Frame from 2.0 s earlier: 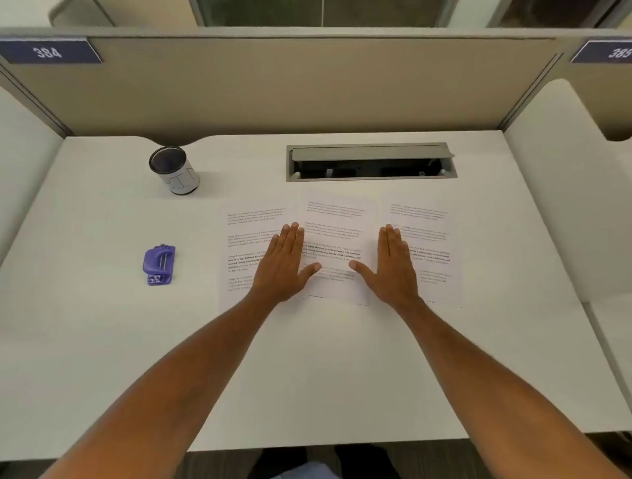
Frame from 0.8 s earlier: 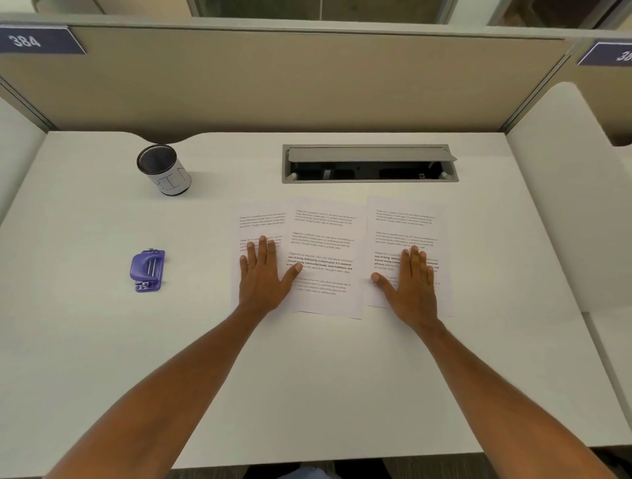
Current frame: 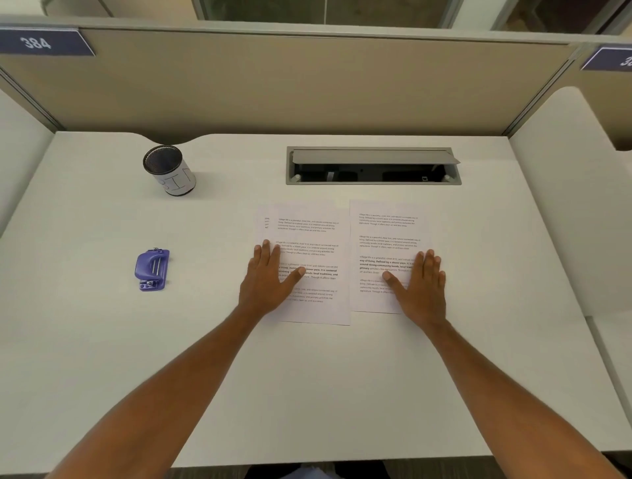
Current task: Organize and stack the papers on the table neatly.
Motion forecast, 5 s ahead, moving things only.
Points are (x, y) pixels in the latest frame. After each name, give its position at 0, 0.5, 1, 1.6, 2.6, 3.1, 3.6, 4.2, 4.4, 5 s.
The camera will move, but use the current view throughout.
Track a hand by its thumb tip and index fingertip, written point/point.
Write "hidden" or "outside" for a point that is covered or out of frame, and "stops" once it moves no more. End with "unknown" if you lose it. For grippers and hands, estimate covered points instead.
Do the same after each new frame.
stack of printed white papers: (326, 261) (323, 264) (322, 270) (335, 275) (338, 271) (340, 273) (334, 261) (337, 216) (340, 223) (347, 226)
left hand: (301, 267)/(273, 244) (309, 267)/(279, 244) (316, 268)/(286, 247) (321, 293)/(304, 259) (322, 301)/(313, 266) (320, 298)/(311, 265) (298, 249)/(286, 235) (295, 219)/(297, 207) (301, 222)/(297, 206) (312, 222)/(311, 208)
right hand: (389, 274)/(426, 255) (366, 274)/(402, 252) (347, 275)/(378, 255) (354, 277)/(385, 259) (363, 238)/(362, 254) (373, 260)/(375, 255) (375, 252)/(377, 244) (385, 224)/(386, 207) (382, 223)/(385, 206) (379, 225)/(384, 209)

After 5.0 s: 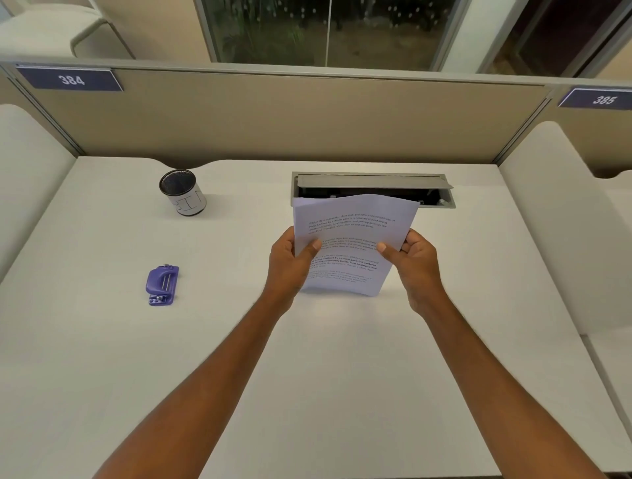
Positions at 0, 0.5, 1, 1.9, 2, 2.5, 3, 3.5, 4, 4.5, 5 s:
stack of printed white papers: (350, 244) (334, 223) (330, 213) (337, 265) (338, 265) (340, 266) (347, 224) (363, 214) (346, 241) (345, 255) (316, 213)
left hand: (317, 240)/(315, 227) (298, 223)/(298, 212) (299, 234)/(291, 218) (292, 258)/(287, 247) (293, 259)/(290, 250) (294, 263)/(292, 252) (291, 241)/(287, 226) (301, 247)/(296, 240) (324, 240)/(320, 226) (324, 255)/(318, 240) (306, 231)/(296, 208)
right hand: (379, 243)/(383, 228) (387, 265)/(390, 257) (375, 251)/(387, 229) (377, 275)/(386, 259) (377, 276)/(385, 260) (376, 283)/(385, 265) (396, 258)/(399, 240) (381, 237)/(393, 211) (363, 242)/(367, 225) (356, 265)/(363, 248) (375, 261)/(383, 246)

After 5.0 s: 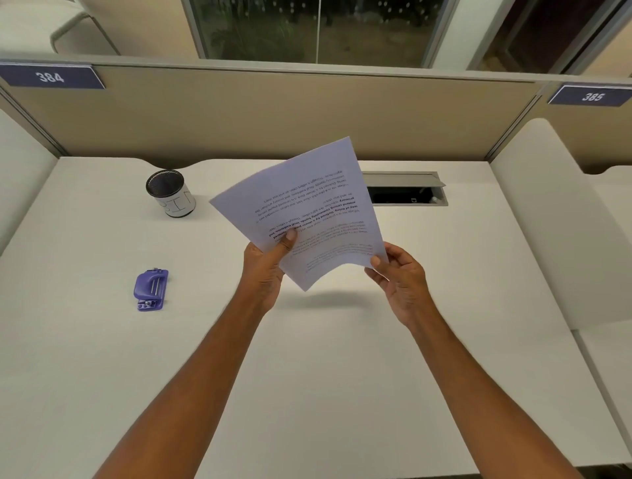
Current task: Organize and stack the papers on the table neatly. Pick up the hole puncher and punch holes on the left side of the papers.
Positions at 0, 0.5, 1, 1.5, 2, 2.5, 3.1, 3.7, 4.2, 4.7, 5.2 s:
stack of printed white papers: (308, 214) (304, 203) (323, 235) (323, 265) (323, 262) (329, 215) (339, 237) (335, 256) (318, 267) (313, 281) (311, 281)
left hand: (298, 233)/(287, 210) (294, 236)/(282, 214) (263, 242)/(263, 230) (282, 262)/(278, 249) (281, 265)/(277, 252) (291, 256)/(283, 232) (303, 254)/(303, 243) (305, 264)/(303, 254) (294, 265)/(292, 260) (207, 270)/(209, 272) (141, 277)/(137, 274)
right hand: (369, 261)/(376, 246) (360, 249)/(366, 232) (382, 245)/(388, 230) (376, 263)/(379, 250) (379, 276)/(383, 266) (356, 249)/(361, 231) (360, 247)/(363, 232) (354, 267)/(357, 256) (354, 267)/(356, 263) (344, 278)/(345, 272) (339, 279)/(341, 272)

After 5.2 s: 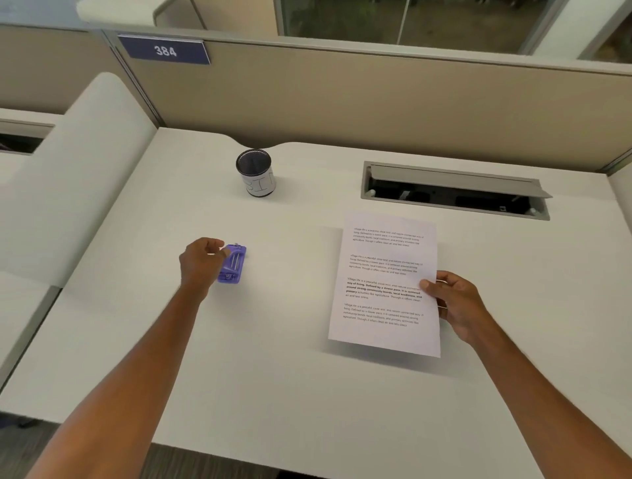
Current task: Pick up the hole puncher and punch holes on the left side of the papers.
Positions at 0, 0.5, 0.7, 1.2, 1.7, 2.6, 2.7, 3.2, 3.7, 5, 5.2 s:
stack of printed white papers: (387, 281) (387, 284) (392, 284) (430, 289) (456, 306) (438, 302) (436, 302) (437, 303) (434, 305) stops
purple hole puncher: (231, 264) (234, 263) (252, 261) (342, 274) (388, 290) stops
left hand: (226, 250)/(222, 247) (227, 260)/(226, 256) (244, 258)/(244, 255) (336, 269)/(336, 266) (384, 284)/(380, 282) (385, 289)/(377, 283) (387, 289)/(380, 285) (388, 291)/(382, 288) (390, 290)/(384, 286) (388, 293)/(368, 295) (384, 292)/(370, 295)
right hand: (420, 285)/(421, 278) (421, 288)/(423, 281) (427, 288)/(429, 281) (468, 295)/(469, 289) (494, 311)/(494, 304) (473, 305)/(474, 300) (471, 304)/(472, 299) (471, 306)/(471, 299) (470, 302)/(474, 294) (484, 305)/(495, 298) (482, 305)/(492, 299)

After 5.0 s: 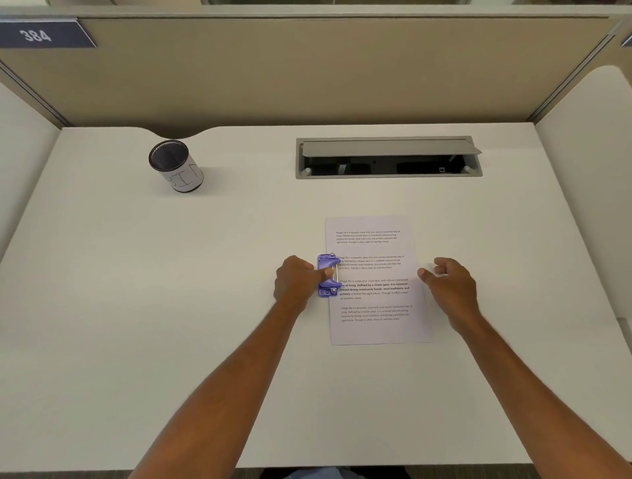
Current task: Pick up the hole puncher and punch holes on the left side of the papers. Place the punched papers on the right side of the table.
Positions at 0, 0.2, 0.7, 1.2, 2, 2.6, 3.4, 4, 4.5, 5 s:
stack of printed white papers: (375, 278) (376, 278) (375, 278) (375, 277) (375, 276) (375, 276) (406, 268) (454, 256) (506, 246) (528, 247)
left hand: (329, 274)/(307, 279) (326, 273)/(312, 278) (332, 275)/(307, 277) (368, 295)/(351, 275) (387, 367)/(380, 314) (389, 365)/(381, 314) (334, 278)/(338, 288) (398, 237)/(404, 238) (465, 224)/(465, 228) (497, 233)/(494, 235)
right hand: (423, 270)/(434, 261) (422, 270)/(432, 263) (418, 273)/(429, 265) (425, 286)/(436, 274) (420, 313)/(433, 301) (409, 280)/(412, 279) (448, 276)/(450, 272) (511, 265)/(510, 262) (555, 246)/(558, 240) (575, 241)/(579, 234)

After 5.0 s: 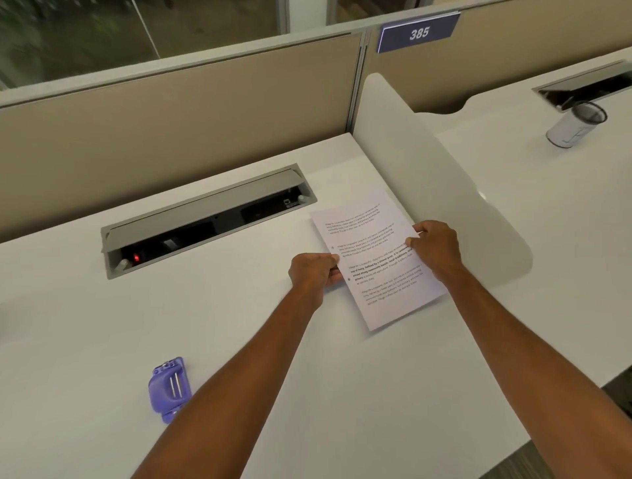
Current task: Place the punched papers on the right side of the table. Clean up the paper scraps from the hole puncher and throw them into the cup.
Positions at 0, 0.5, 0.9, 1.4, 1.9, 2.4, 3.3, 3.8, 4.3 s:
stack of printed white papers: (379, 257) (373, 251) (372, 251) (374, 242) stops
purple hole puncher: (169, 389) (169, 389) (169, 389) (169, 389) (169, 389) (166, 392) (162, 396) (20, 452) outside
left hand: (337, 262)/(337, 264) (339, 256)/(338, 258) (322, 250)/(328, 253) (244, 289)/(249, 287) (126, 380)/(124, 376) (155, 398)/(155, 416) (155, 396)/(156, 408) outside/(3, 459) outside
right hand: (409, 241)/(412, 232) (406, 233)/(414, 220) (405, 236)/(414, 224) (322, 292)/(327, 275) (191, 371)/(193, 363) (183, 385)/(176, 395) (176, 386)/(173, 399) (35, 445)/(39, 455) outside

